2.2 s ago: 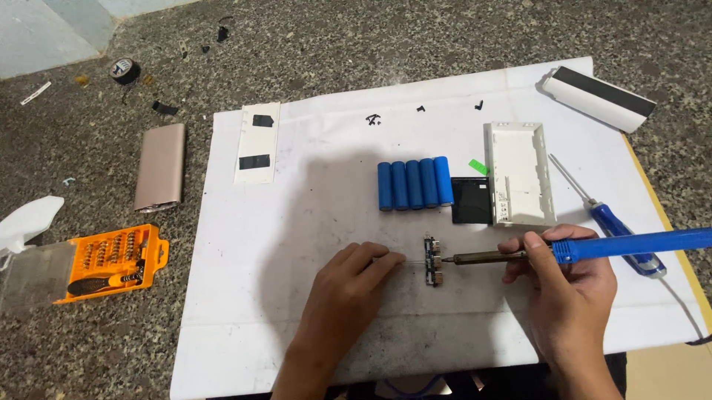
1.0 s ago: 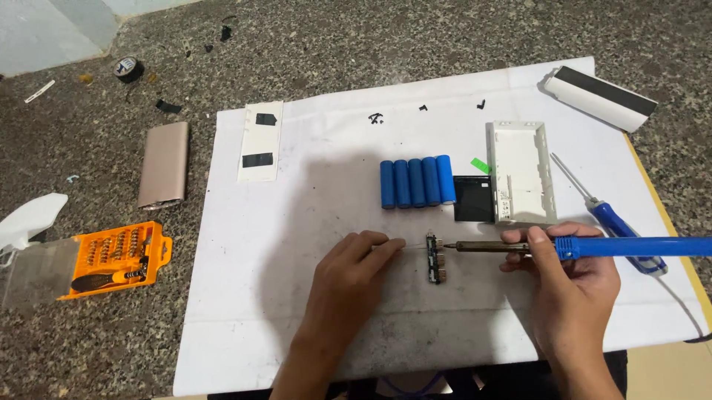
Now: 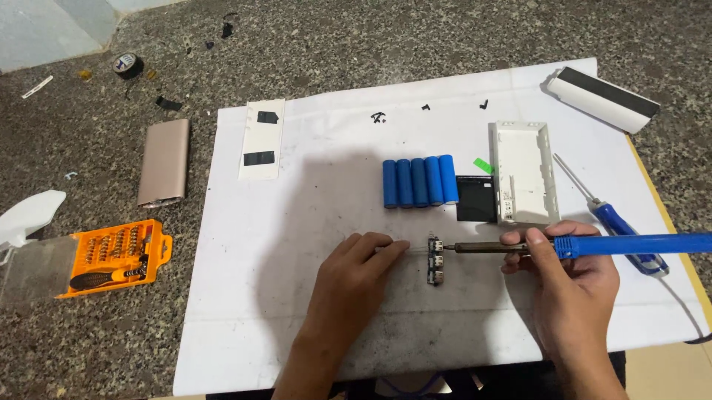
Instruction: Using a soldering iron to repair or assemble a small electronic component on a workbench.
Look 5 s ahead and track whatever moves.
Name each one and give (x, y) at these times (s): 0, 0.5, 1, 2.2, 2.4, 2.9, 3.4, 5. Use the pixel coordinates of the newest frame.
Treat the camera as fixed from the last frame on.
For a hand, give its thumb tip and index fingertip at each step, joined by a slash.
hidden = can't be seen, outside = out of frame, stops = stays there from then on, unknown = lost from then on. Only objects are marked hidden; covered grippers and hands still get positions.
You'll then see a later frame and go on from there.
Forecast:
left hand: (379, 257)/(402, 239) (387, 261)/(404, 239) (385, 259)/(404, 242) (386, 254)/(405, 242) (388, 254)/(405, 244) (392, 255)/(405, 245) (391, 258)/(406, 246) (399, 258)/(410, 247)

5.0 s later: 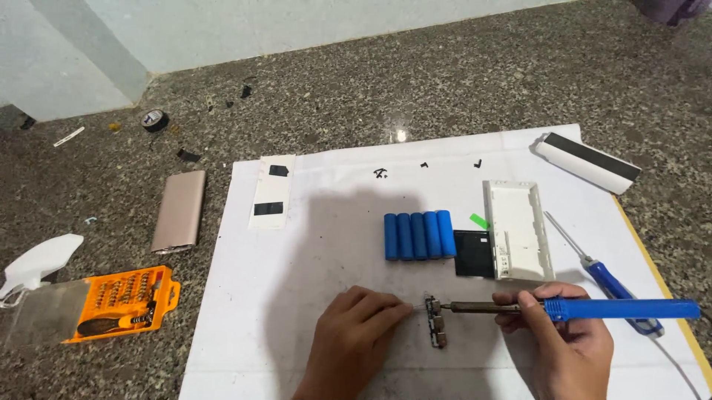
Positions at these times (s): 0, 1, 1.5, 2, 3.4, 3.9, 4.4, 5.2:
thin metal tweezers: (416, 308) (390, 312) stops
white cover with black tape strips: (273, 191) (273, 191) (273, 191) (273, 191) (273, 191) (273, 191) (273, 191) (228, 183)
white smartphone: hidden hidden hidden outside (6, 305) outside outside outside
left hand: (399, 315)/(410, 305) (304, 288)/(298, 275) unknown

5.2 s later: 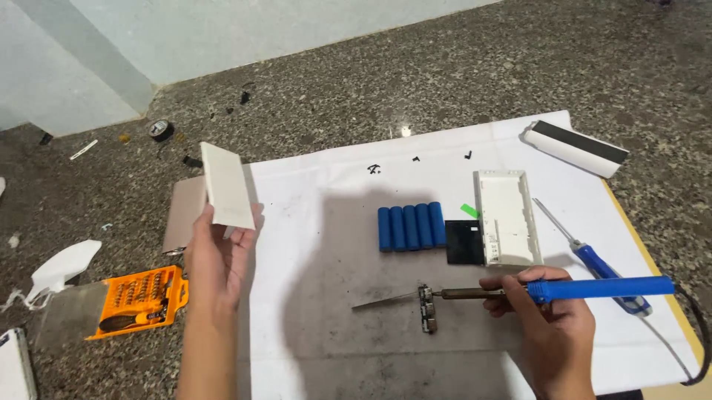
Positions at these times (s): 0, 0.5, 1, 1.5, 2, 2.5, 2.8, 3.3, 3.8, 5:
white cover with black tape strips: (227, 187) (287, 238) (284, 250) stops
left hand: (211, 207)/(230, 197) (312, 270)/(299, 246) (403, 300)/(407, 287) (394, 302)/(410, 287) (396, 299)/(406, 285) (399, 301)/(407, 293) stops

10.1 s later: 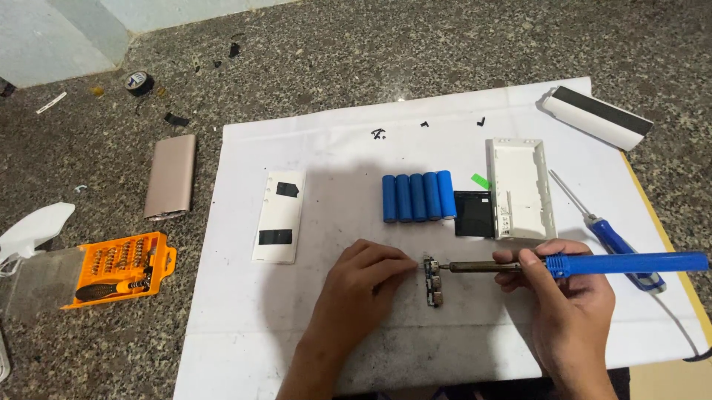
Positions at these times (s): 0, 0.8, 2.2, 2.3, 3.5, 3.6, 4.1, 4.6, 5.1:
left hand: (403, 271)/(415, 262) (403, 273)/(419, 264) (415, 273)/(419, 264) (418, 273)/(419, 265) (418, 273)/(418, 264) (417, 271)/(418, 265) (418, 272)/(418, 264) (416, 270)/(418, 262) (411, 272)/(415, 263)
right hand: (526, 255)/(536, 250) (525, 255)/(536, 250) (525, 255)/(535, 250) (525, 254)/(534, 250) (525, 255)/(535, 250) (525, 254)/(535, 250) (526, 255)/(537, 250) (532, 252)/(547, 254) (537, 250)/(555, 252)

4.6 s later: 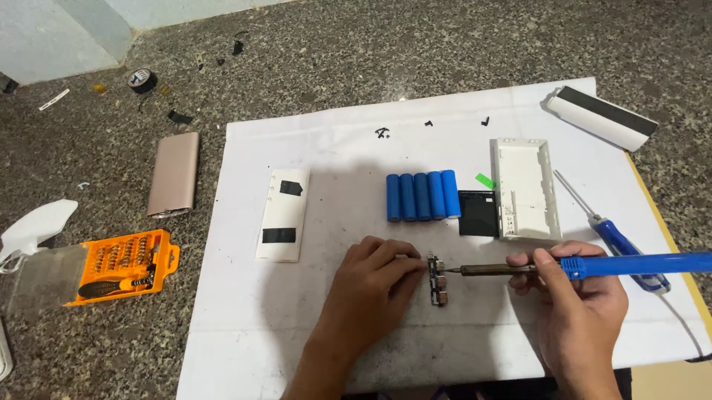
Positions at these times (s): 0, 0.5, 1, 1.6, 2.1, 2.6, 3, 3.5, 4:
left hand: (421, 270)/(423, 263) (416, 272)/(420, 263) (412, 277)/(423, 278) (407, 277)/(424, 277) (414, 278)/(426, 278) (406, 278)/(423, 280) (404, 278)/(423, 279) (409, 281)/(423, 277) (404, 276)/(423, 276)

